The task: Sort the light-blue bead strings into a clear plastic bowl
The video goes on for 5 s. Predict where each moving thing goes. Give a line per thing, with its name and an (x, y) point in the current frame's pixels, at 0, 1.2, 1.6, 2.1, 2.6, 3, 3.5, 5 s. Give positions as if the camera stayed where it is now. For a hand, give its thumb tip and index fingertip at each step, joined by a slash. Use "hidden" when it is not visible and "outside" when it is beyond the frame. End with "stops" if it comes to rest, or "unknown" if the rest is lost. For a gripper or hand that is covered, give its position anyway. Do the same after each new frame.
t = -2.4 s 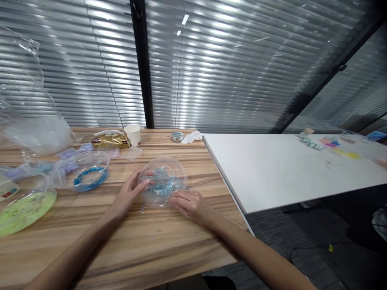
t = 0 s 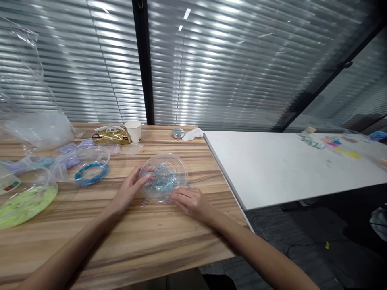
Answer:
right hand: (174, 199)/(169, 200) (175, 197)/(169, 199) (175, 197)/(169, 200) (175, 198)/(169, 200) (175, 199)/(169, 201) (180, 196)/(173, 195) (183, 190)/(175, 189) (182, 191)/(176, 191)

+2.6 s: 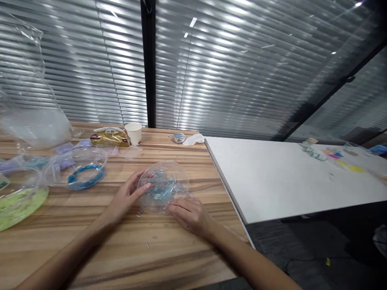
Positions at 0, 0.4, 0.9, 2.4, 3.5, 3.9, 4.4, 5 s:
right hand: (174, 210)/(167, 212) (179, 207)/(172, 206) (182, 201)/(174, 200) (182, 201)/(174, 201) (184, 200)/(176, 197) (187, 196)/(180, 193) (184, 198)/(175, 196) (189, 193)/(182, 190)

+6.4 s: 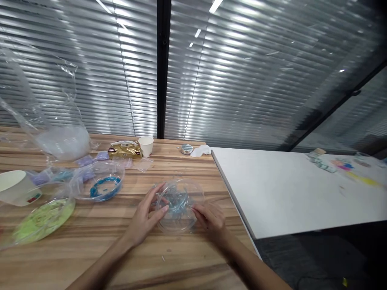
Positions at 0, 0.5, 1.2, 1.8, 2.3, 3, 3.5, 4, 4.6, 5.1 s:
left hand: (167, 205)/(165, 185) (169, 206)/(164, 185) (170, 206)/(167, 188) (172, 207)/(171, 191) (166, 202)/(166, 186) (168, 203)/(166, 184) (169, 204)/(166, 184) (163, 198)/(161, 183) stops
right hand: (196, 209)/(193, 209) (195, 208)/(191, 205) (198, 205)/(194, 204) (205, 204)/(201, 202) (197, 209)/(192, 208) (191, 214)/(187, 216) (188, 224)/(183, 222) (188, 231)/(181, 226) (185, 227)/(179, 219) (185, 229)/(179, 215)

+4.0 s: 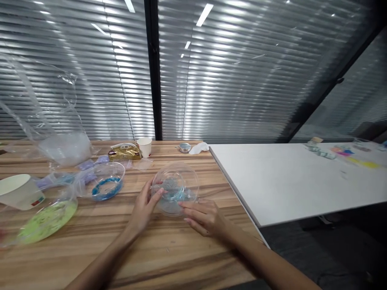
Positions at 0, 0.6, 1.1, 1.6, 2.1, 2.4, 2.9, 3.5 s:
left hand: (162, 188)/(160, 177) (162, 190)/(159, 174) (164, 191)/(161, 177) (165, 191)/(162, 178) (165, 189)/(163, 178) (165, 189)/(163, 179) (164, 190)/(164, 183) (154, 183)/(159, 177)
right hand: (188, 219)/(182, 215) (185, 215)/(180, 209) (185, 217)/(179, 205) (184, 218)/(179, 212) (183, 215)/(178, 208) (183, 215)/(178, 209) (184, 217)/(179, 212) (188, 224)/(180, 218)

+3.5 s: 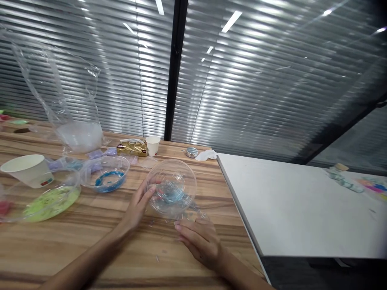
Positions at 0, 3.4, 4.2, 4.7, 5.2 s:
left hand: (156, 185)/(161, 178) (154, 184)/(154, 172) (155, 187)/(158, 176) stops

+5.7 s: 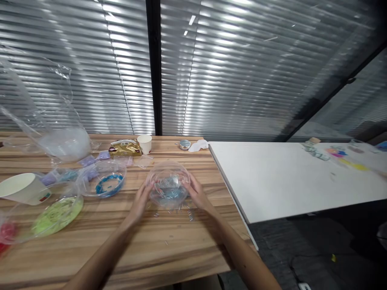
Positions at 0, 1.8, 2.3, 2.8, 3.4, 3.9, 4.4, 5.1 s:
clear plastic bowl with light-blue beads: (168, 185) (147, 186) (132, 200) (115, 215) stops
left hand: (154, 181)/(156, 176) (132, 190)/(136, 183) unknown
right hand: (183, 182)/(180, 171) (176, 194)/(175, 195) (157, 223)/(149, 220) (156, 222)/(148, 219) (157, 221)/(151, 212) (173, 199)/(167, 189) (209, 216)/(213, 199) (185, 216)/(184, 197)

